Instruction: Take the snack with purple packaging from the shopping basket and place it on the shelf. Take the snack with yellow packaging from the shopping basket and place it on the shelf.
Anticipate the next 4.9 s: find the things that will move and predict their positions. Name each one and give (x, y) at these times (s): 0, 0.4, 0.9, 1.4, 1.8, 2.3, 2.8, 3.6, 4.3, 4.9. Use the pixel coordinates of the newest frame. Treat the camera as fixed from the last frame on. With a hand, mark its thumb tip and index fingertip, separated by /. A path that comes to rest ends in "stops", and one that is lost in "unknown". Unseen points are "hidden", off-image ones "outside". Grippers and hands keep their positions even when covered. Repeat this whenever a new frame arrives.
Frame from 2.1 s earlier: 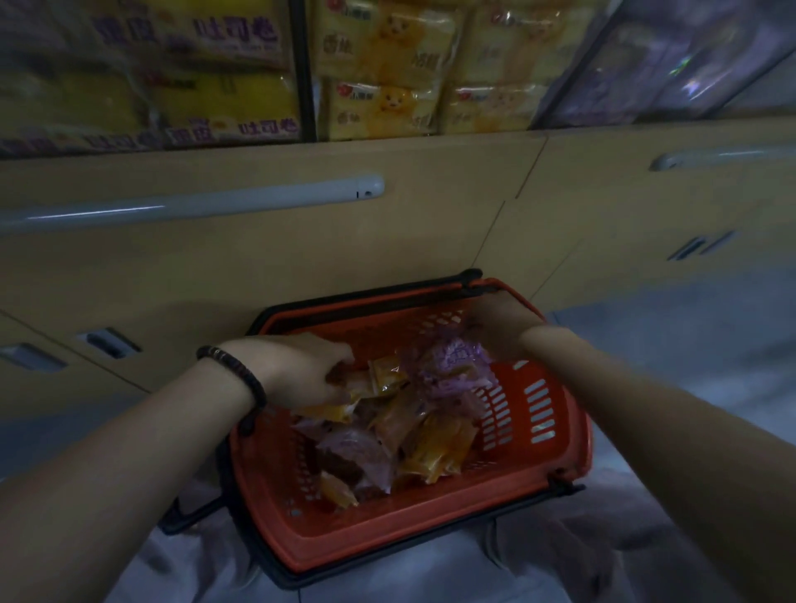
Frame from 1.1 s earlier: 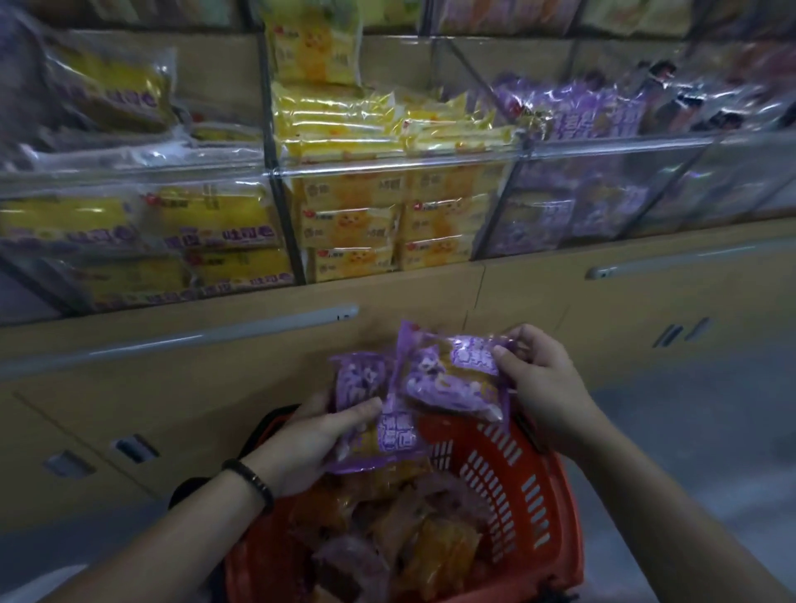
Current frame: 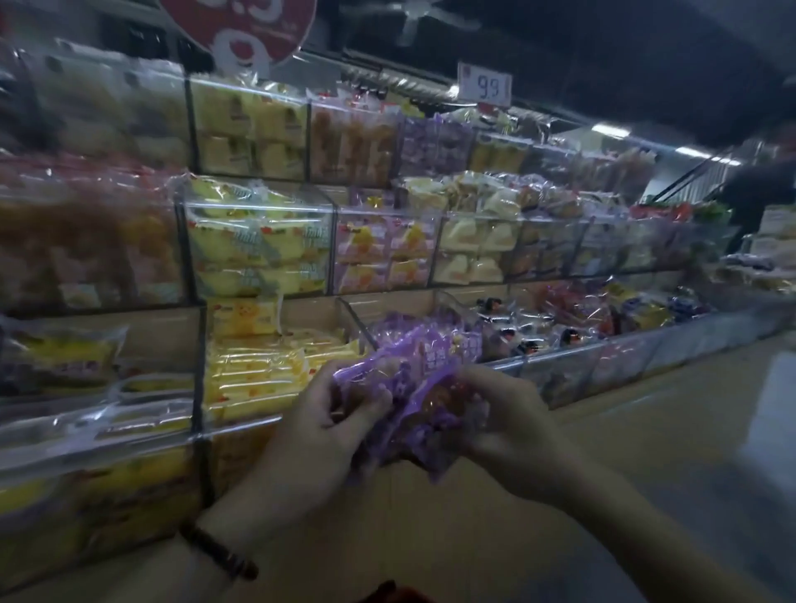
purple snack packet: (435, 416) (471, 310) (446, 340) (421, 352) (421, 352) hidden hidden hidden hidden hidden
purple snack packet: (379, 392) (364, 328) (368, 327) (344, 306) (391, 265) (361, 287) (377, 303) stops
left hand: (392, 391)/(383, 382) (349, 319)/(349, 307) (343, 338)/(339, 333) (336, 324)/(322, 330) (343, 341)/(334, 323) (351, 344)/(344, 324) (359, 368)/(368, 365) outside outside outside
right hand: (435, 435)/(432, 401) (475, 329)/(474, 290) (480, 349)/(457, 342) (365, 315)/(353, 276) (420, 265)/(397, 250) (381, 290)/(368, 273) (380, 331)/(380, 326) outside outside outside

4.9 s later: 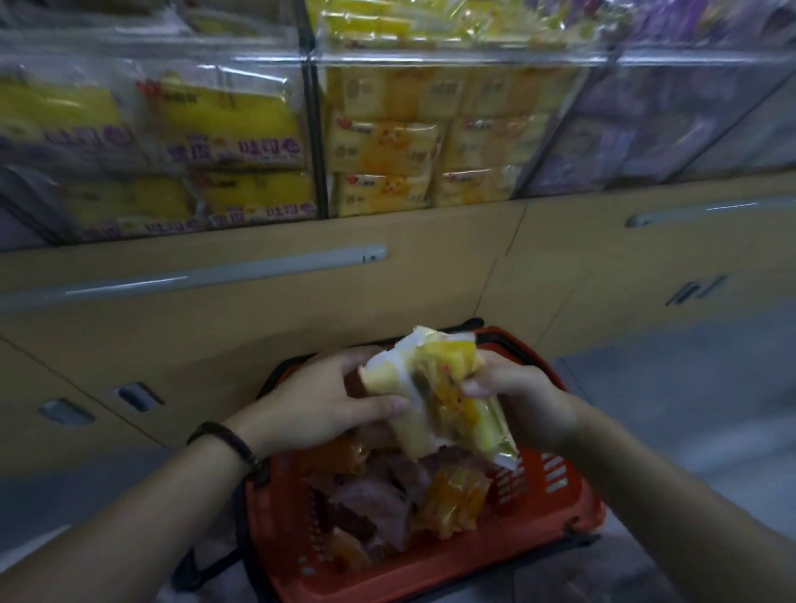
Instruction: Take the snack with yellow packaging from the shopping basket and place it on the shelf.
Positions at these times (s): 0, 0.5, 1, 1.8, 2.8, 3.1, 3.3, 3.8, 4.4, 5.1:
yellow snack packet: (463, 398) (517, 340) (509, 345) (480, 343) outside outside outside outside outside outside
yellow snack packet: (400, 392) (396, 355) (396, 354) (385, 342) outside outside outside outside outside outside
left hand: (410, 402)/(409, 375) (405, 375)/(400, 349) (398, 374)/(401, 307) (386, 340)/(376, 304) outside outside outside outside outside outside
right hand: (454, 393)/(404, 385) (533, 307)/(474, 322) (505, 326)/(485, 330) (482, 352)/(468, 327) outside outside outside outside outside outside

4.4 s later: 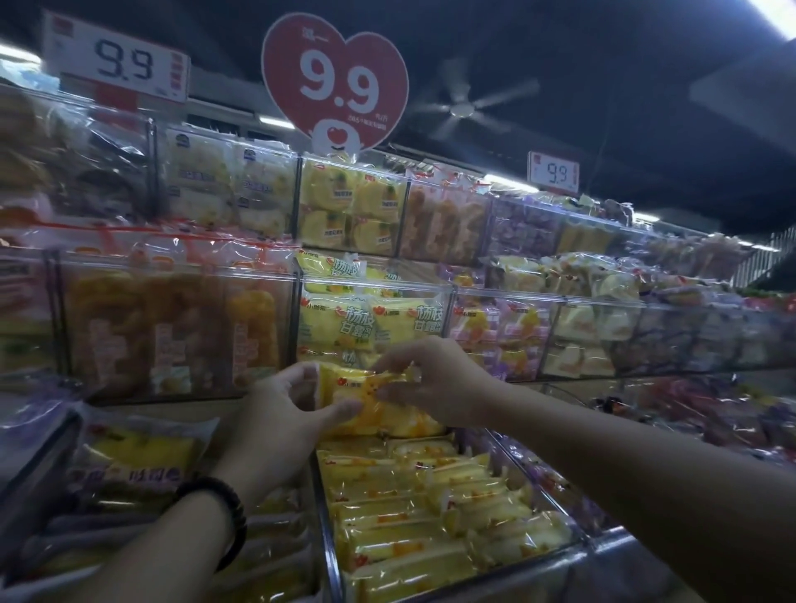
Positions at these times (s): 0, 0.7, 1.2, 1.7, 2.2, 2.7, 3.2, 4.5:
yellow snack packet: (363, 398) (353, 421) (356, 422) stops
left hand: (360, 401)/(343, 377) (344, 425)/(335, 400) (346, 410)/(346, 383) outside outside outside outside outside
right hand: (381, 391)/(371, 370) (360, 413)/(352, 394) (450, 425)/(438, 407) outside outside outside outside outside

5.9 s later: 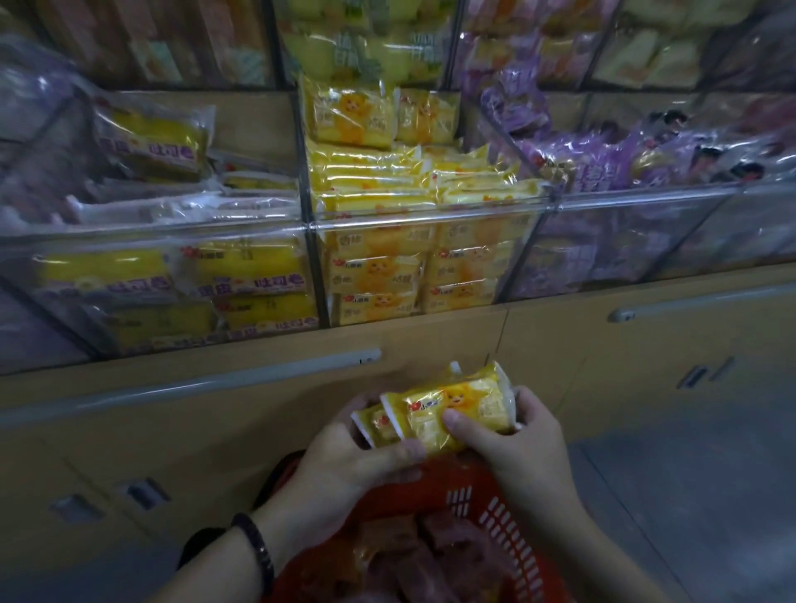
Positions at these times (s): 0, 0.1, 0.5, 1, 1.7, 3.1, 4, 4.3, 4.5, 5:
yellow snack packet: (453, 409) (451, 411) (447, 294) (459, 57) (411, 114) (437, 122) stops
yellow snack packet: (388, 421) (383, 426) (367, 286) outside (301, 25) (350, 97) hidden hidden hidden hidden
yellow snack packet: (333, 563) (333, 563) (333, 563) (333, 563) (333, 563) (333, 563) (333, 563) (333, 563) (333, 563) (313, 588)
left hand: (425, 452)/(403, 405) (432, 456)/(403, 403) (432, 360)/(404, 259) (320, 7)/outside (296, 30)/outside (330, 89)/(333, 55) (350, 507)/(354, 510) (319, 520)/(318, 509) (324, 519)/(321, 506) (319, 527)/(315, 510)
right hand: (447, 420)/(475, 408) (444, 425)/(479, 406) (460, 340)/(451, 265) (468, 74)/(455, 22) (427, 120)/(413, 98) (441, 110)/(430, 64) (392, 531)/(403, 538) (369, 592)/(379, 588) (327, 583)/(343, 540) (306, 591)/(333, 568)

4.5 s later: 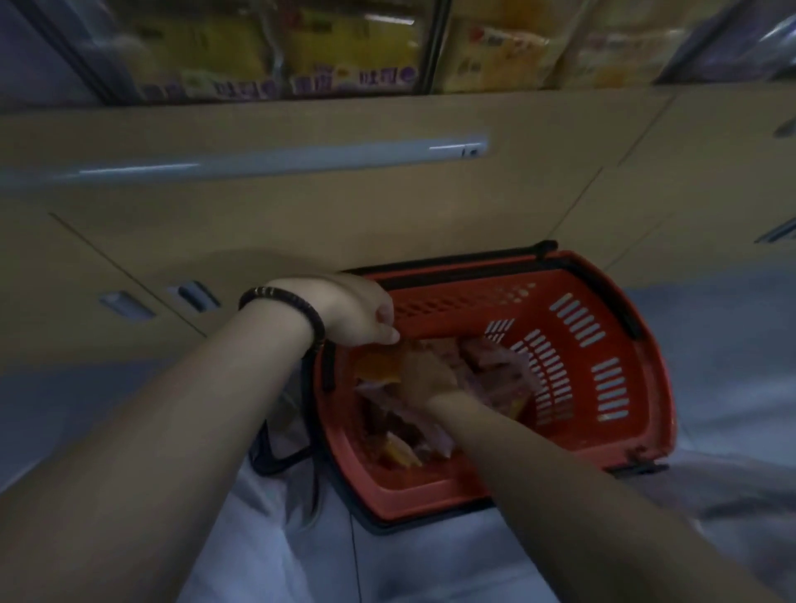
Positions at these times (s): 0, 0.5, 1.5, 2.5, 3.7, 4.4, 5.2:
yellow snack packet: (381, 367) (376, 389) (461, 310) (548, 248) (766, 132) outside outside
yellow snack packet: (400, 451) (400, 451) (441, 371) (480, 267) (683, 11) hidden outside
left hand: (404, 332)/(391, 321) (399, 339)/(386, 325) (424, 312)/(407, 315) (507, 271)/(487, 249) (696, 38)/outside unknown
right hand: (384, 387)/(395, 355) (371, 391)/(388, 376) (459, 355)/(468, 340) (549, 259)/(547, 226) (791, 139)/(727, 115) unknown

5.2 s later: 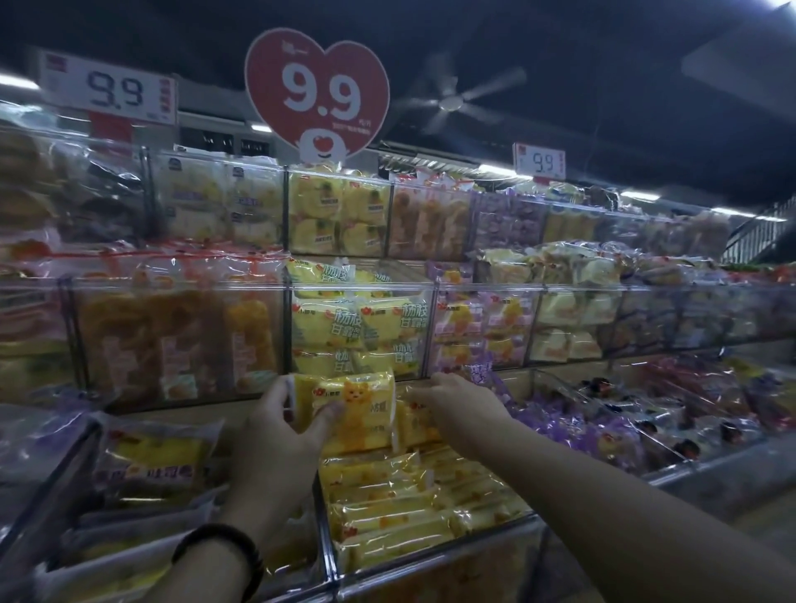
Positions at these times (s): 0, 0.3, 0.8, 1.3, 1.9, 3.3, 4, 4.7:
yellow snack packet: (345, 412) (354, 415) (368, 425) (363, 429) (364, 428) hidden hidden hidden
left hand: (340, 400)/(328, 397) (350, 405)/(335, 398) (354, 430)/(334, 387) (333, 419)/(343, 405) (352, 425)/(345, 381) outside outside outside
right hand: (438, 415)/(404, 394) (422, 423)/(411, 377) (406, 423)/(409, 391) (394, 434)/(400, 401) (434, 441)/(431, 403) outside outside outside

